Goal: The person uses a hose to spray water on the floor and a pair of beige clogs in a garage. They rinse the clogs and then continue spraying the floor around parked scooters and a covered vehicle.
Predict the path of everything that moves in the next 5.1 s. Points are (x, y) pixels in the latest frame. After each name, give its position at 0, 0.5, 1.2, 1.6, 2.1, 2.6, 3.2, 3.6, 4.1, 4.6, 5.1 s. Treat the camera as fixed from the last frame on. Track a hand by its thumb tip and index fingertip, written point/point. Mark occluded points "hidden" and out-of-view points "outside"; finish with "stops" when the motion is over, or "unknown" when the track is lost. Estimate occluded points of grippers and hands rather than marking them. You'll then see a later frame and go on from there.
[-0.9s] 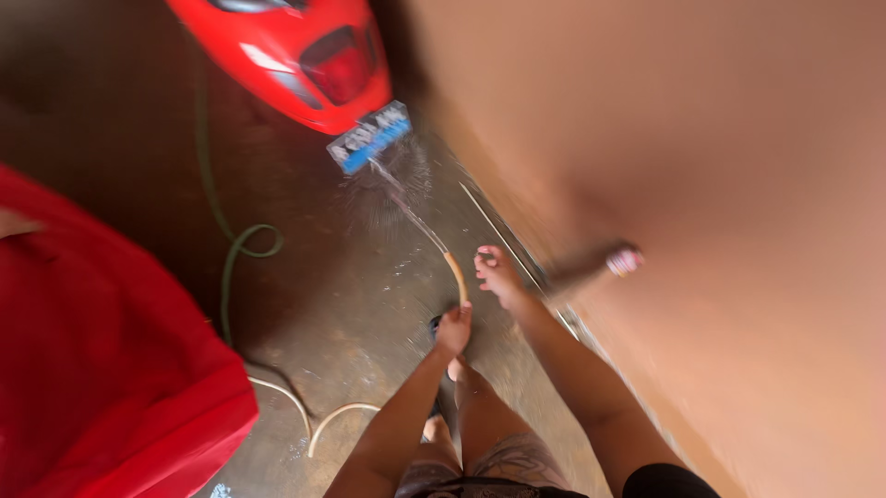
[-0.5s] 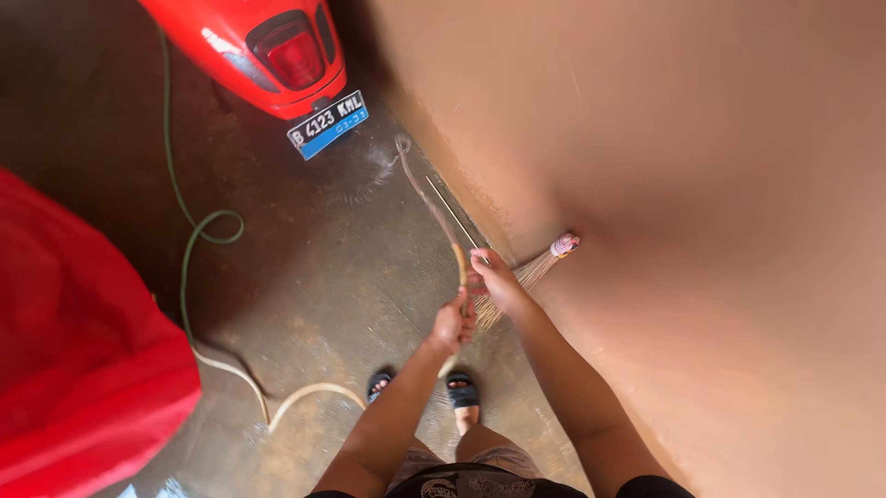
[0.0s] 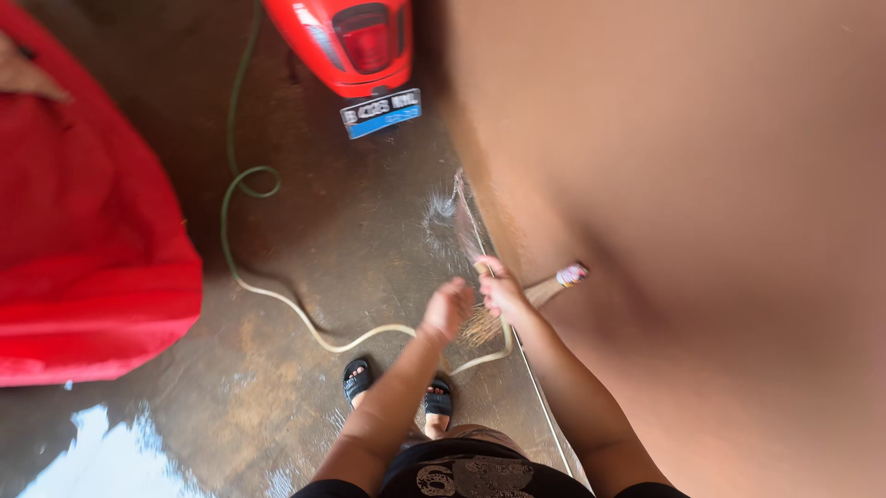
beige water hose: (504, 329) (419, 276) (311, 114) (271, 42) outside outside outside outside outside outside outside
left hand: (462, 281)/(462, 287) (253, 233)/(260, 229) (191, 127)/(204, 128) (128, 39)/(140, 42) outside outside outside outside outside outside outside
right hand: (483, 279)/(476, 261) (362, 211)/(346, 201) (255, 7)/(254, 5) outside outside outside outside outside outside outside outside

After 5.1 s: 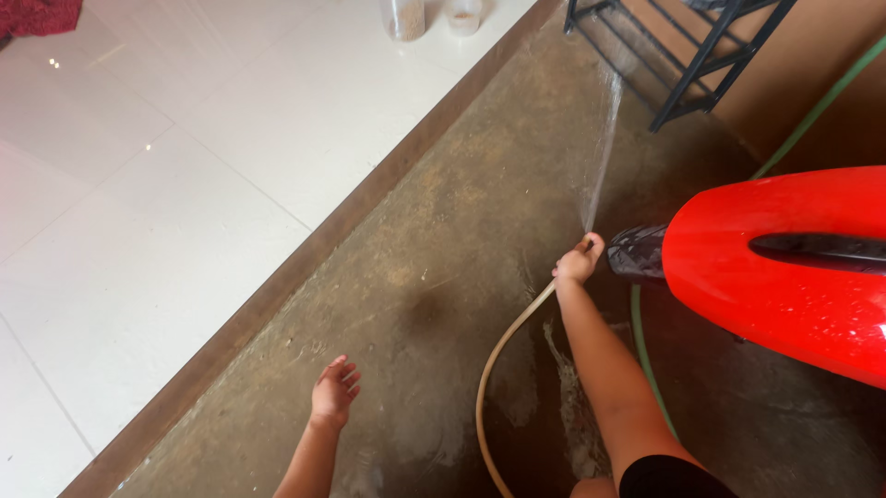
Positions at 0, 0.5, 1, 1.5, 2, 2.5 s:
beige water hose: (500, 346) (511, 353) (511, 362) (514, 378) (450, 408) (439, 433)
left hand: (339, 360)/(344, 355) (322, 375)/(329, 370) (312, 379)/(317, 374) (299, 423)/(290, 416) outside outside
right hand: (585, 242)/(586, 235) (595, 232)/(595, 224) (596, 234)/(593, 229) (576, 250)/(571, 241) (435, 279)/(433, 279) (394, 322)/(391, 320)

